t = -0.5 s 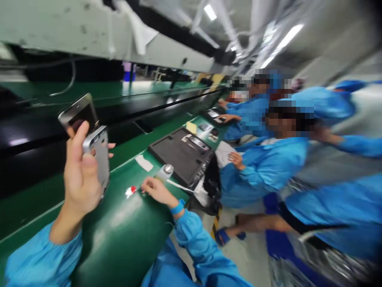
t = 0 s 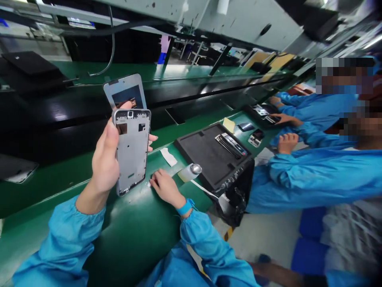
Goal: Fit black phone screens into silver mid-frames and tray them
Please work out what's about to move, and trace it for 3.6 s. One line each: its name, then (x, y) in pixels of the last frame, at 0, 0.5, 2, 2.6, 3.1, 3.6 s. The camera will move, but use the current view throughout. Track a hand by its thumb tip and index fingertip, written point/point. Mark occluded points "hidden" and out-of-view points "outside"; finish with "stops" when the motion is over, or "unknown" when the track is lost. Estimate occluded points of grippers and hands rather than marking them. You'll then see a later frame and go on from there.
silver phone mid-frame: (133, 151) (154, 186) (156, 170) (151, 165) (166, 169) (163, 168)
black phone screen: (127, 96) (178, 148) (206, 194) (184, 183) (178, 171) (169, 163)
left hand: (109, 121)/(131, 105) (145, 141)/(174, 136) (135, 141)/(145, 114) (131, 142)/(139, 116) (159, 158)/(154, 128) (170, 158)/(162, 135)
right hand: (150, 181)/(153, 184) (197, 167)/(169, 165) (201, 219)/(196, 178) (188, 217)/(183, 179) (183, 208)/(179, 165) (167, 196)/(166, 154)

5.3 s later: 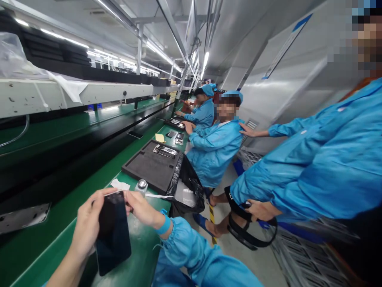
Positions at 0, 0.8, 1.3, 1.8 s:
silver phone mid-frame: (111, 234) (74, 219) (75, 217) (95, 222)
black phone screen: (113, 233) (75, 216) (76, 215) (96, 221)
right hand: (126, 195)/(123, 213) (95, 259)/(107, 250) (111, 227)/(108, 243) (128, 225)/(117, 243)

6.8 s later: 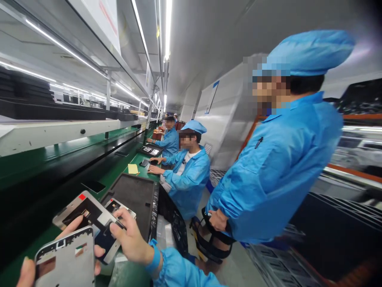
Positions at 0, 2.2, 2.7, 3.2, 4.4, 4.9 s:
silver phone mid-frame: hidden (12, 257) hidden hidden (47, 285) (47, 281)
black phone screen: (90, 222) outside (83, 227) (119, 236) (86, 243) (73, 252)
right hand: (107, 229)/(110, 219) outside (85, 262)/(80, 241) (124, 251)/(96, 245) outside/(84, 237) outside/(71, 243)

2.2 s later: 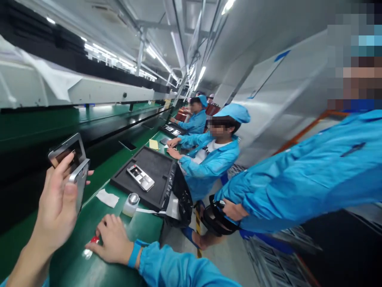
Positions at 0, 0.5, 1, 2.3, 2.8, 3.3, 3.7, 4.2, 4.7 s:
silver phone mid-frame: (79, 183) hidden hidden (108, 207) (106, 205) (104, 203) (98, 211) (114, 245) (120, 253)
black phone screen: (67, 154) (117, 179) (150, 192) (127, 189) (117, 192) (107, 195) (103, 204) (115, 242) (120, 250)
right hand: (80, 254)/(95, 237) (120, 203)/(113, 189) (157, 202)/(130, 193) (126, 222)/(123, 185) (110, 232)/(114, 187) (96, 233)/(103, 189) (96, 234)/(102, 196) (133, 190)/(110, 207) (137, 202)/(130, 229)

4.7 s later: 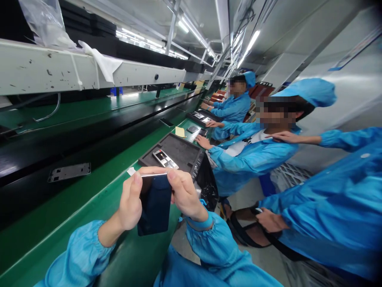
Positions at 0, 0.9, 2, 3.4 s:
silver phone mid-frame: (154, 206) (133, 178) (122, 172) (153, 203)
black phone screen: (155, 204) (134, 176) (123, 170) (153, 202)
left hand: (139, 170)/(167, 175) (107, 143)/(122, 145) (77, 147)/(104, 144) (158, 166)/(169, 170)
right hand: (169, 170)/(161, 194) (154, 186)/(152, 209) (128, 202)/(136, 222) (170, 167)/(146, 173)

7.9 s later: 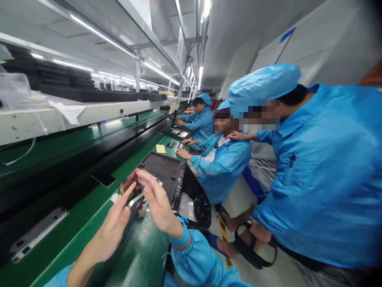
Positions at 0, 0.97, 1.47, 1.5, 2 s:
silver phone mid-frame: (131, 217) (60, 200) (76, 193) (78, 192) (83, 216)
black phone screen: (131, 185) (45, 166) (67, 165) (69, 164) (96, 177)
left hand: (130, 204)/(135, 183) (50, 187)/(63, 166) (69, 180)/(79, 165) (72, 180)/(81, 165) (58, 183)/(99, 172)
right hand: (145, 187)/(135, 172) (112, 217)/(119, 221) (113, 243)/(117, 246) (113, 243)/(117, 246) (110, 243)/(114, 239)

